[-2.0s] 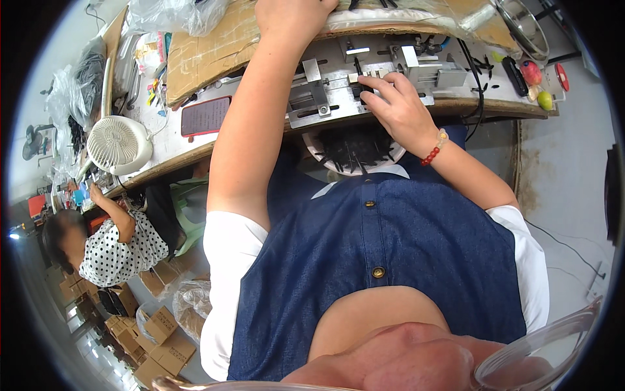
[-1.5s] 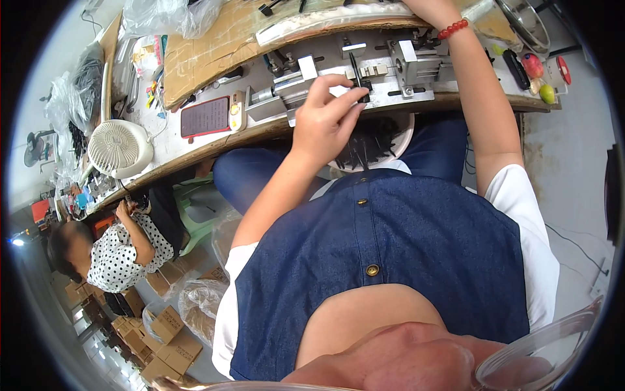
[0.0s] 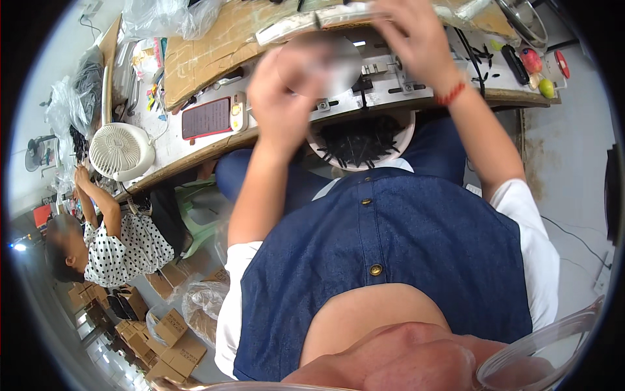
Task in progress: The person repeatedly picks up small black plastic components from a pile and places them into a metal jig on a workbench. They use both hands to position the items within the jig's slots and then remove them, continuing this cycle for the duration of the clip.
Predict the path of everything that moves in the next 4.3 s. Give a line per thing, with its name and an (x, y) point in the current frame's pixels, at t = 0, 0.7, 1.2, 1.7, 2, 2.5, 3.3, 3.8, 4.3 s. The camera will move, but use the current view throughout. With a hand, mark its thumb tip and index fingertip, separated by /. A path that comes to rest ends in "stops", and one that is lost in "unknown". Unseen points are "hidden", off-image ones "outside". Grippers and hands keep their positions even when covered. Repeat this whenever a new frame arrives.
black plastic wand with cap: (318, 26) (357, 66) hidden hidden hidden hidden hidden hidden hidden
black plastic wand with cap: hidden hidden (356, 73) (365, 88) hidden hidden hidden hidden hidden
black plastic wand with cap: hidden hidden hidden (295, 20) (359, 75) (363, 90) hidden hidden hidden
black plastic wand with cap: hidden hidden hidden hidden hidden (376, 26) (362, 87) hidden hidden
left hand: (326, 65)/(322, 47) (369, 99)/(369, 85) outside (312, 55)/(308, 38) (366, 104)/(368, 89) (355, 82)/(357, 67) outside (260, 6)/outside (364, 100)/(369, 86)
right hand: (375, 15)/(370, 5) outside (370, 104)/(365, 92) (364, 57)/(366, 41) outside (388, 49)/(386, 34) (374, 55)/(371, 42) outside outside

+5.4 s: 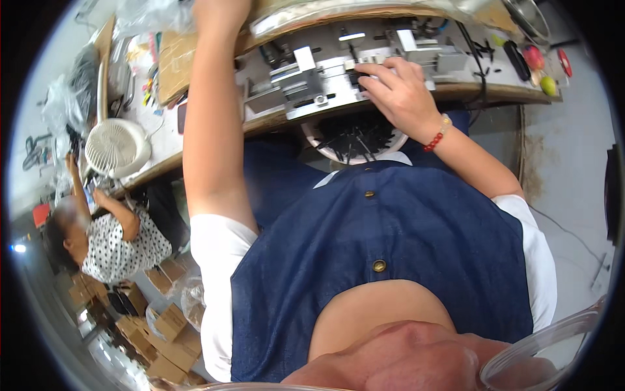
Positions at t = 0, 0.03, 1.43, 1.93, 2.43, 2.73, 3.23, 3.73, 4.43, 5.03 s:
black plastic wand with cap: hidden hidden (374, 96) (372, 99) (360, 94) (356, 80) (353, 64) (349, 56) hidden hidden
black plastic wand with cap: hidden hidden hidden hidden hidden hidden hidden (375, 29) (350, 60) (339, 84)
left hand: outside outside (362, 145)/(376, 127) (359, 147)/(372, 129) (359, 141)/(365, 124) (355, 126)/(359, 102) (363, 95)/(364, 81) (358, 85)/(361, 65) outside outside
right hand: (368, 94)/(363, 81) (366, 95)/(359, 81) (389, 72)/(373, 55) (381, 79)/(369, 67) (366, 67)/(351, 45) outside outside (389, 59)/(383, 40) (364, 93)/(358, 81) outside

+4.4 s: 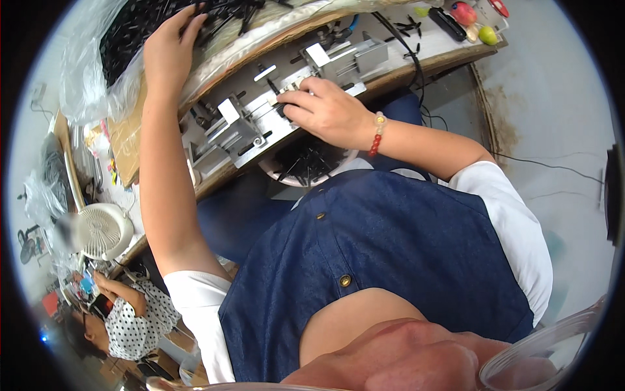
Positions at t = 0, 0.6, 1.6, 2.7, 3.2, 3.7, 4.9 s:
black plastic wand with cap: (276, 93) (271, 122) hidden hidden hidden hidden hidden
black plastic wand with cap: hidden hidden hidden hidden (286, 23) (277, 97) hidden
left hand: (201, 18)/(195, 6) (172, 51)/(165, 38) (295, 115)/(288, 98) (287, 124)/(283, 107) (300, 120)/(294, 104) (209, 26)/(191, 22) (299, 119)/(295, 105)
right hand: (301, 120)/(291, 111) outside (313, 79)/(300, 65) (273, 4)/outside (290, 24)/(281, 21) (303, 121)/(292, 113) outside

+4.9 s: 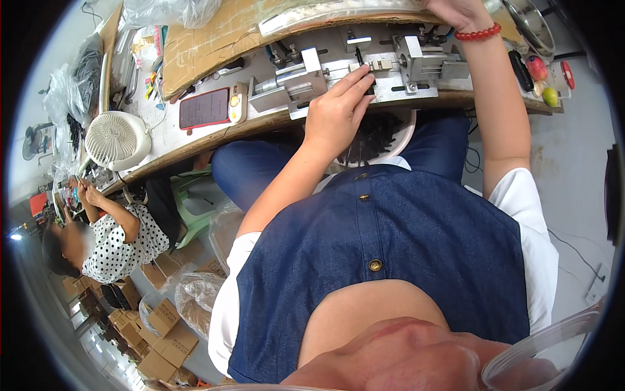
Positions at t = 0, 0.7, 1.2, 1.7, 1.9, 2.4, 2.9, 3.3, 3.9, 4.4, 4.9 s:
black plastic wand with cap: hidden hidden hidden (363, 70) (361, 62) (370, 99) hidden hidden hidden hidden hidden
black plastic wand with cap: hidden hidden hidden hidden hidden (379, 62) (362, 62) hidden hidden hidden hidden
black plastic wand with cap: hidden hidden hidden hidden hidden hidden hidden (363, 73) (359, 58) hidden hidden
black plastic wand with cap: hidden hidden hidden hidden hidden hidden hidden hidden hidden (363, 64) (358, 97)
left hand: (371, 96)/(374, 82) outside outside (370, 97)/(373, 82) (370, 95)/(374, 79) (326, 3)/outside outside (368, 101)/(372, 85) (366, 88)/(371, 70) outside (327, 30)/(321, 18)
right hand: outside (377, 98)/(370, 86) outside outside outside (389, 87)/(385, 74) (375, 91)/(372, 79) outside outside (379, 97)/(371, 88) outside

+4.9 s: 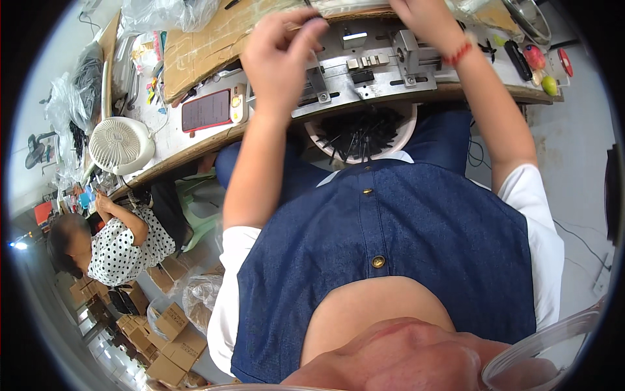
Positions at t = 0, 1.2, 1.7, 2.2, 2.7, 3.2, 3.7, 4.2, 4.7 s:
black plastic wand with cap: hidden outside (310, 1) (337, 35) (359, 58) (364, 78) hidden hidden hidden
black plastic wand with cap: hidden hidden hidden hidden hidden (390, 43) (358, 57) hidden hidden
left hand: (321, 27)/(316, 16) outside (291, 2)/outside (339, 71)/(342, 52) (371, 91)/(371, 80) (364, 59)/(364, 44) outside outside outside
right hand: outside (378, 93)/(369, 82) outside outside outside (403, 65)/(399, 48) (378, 91)/(369, 81) (303, 313)/(297, 301) (327, 137)/(319, 131)

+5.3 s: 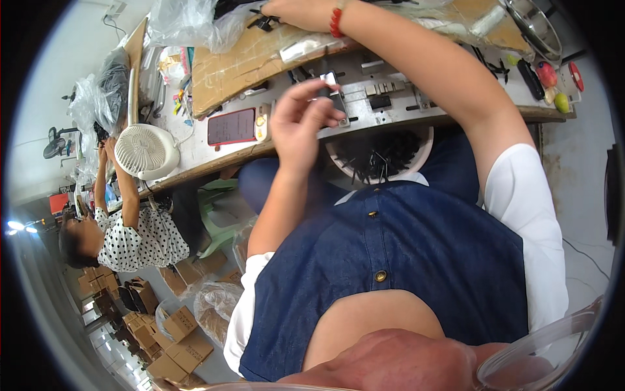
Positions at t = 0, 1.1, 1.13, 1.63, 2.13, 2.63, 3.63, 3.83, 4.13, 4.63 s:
black plastic wand with cap: (325, 73) (371, 80) (371, 79) hidden hidden hidden hidden hidden hidden hidden
black plastic wand with cap: hidden (393, 51) (394, 65) (372, 82) hidden hidden hidden hidden hidden hidden
black plastic wand with cap: hidden hidden hidden hidden hidden hidden (373, 83) (377, 110) hidden hidden
black plastic wand with cap: hidden hidden hidden hidden hidden hidden hidden (326, 20) (376, 93) (373, 81)
left hand: (322, 99)/(319, 78) (385, 115)/(383, 94) (384, 114)/(382, 93) (275, 23)/(275, 13) (367, 107)/(368, 93) (384, 116)/(385, 102) (330, 5)/outside (328, 33)/(326, 15) (379, 121)/(382, 105) (385, 115)/(384, 99)
right hand: (279, 14)/(282, 16) (407, 73)/(398, 58) (406, 88)/(397, 73) (391, 115)/(382, 105) outside outside (390, 115)/(382, 103) (404, 34)/(401, 20) (394, 5)/outside outside

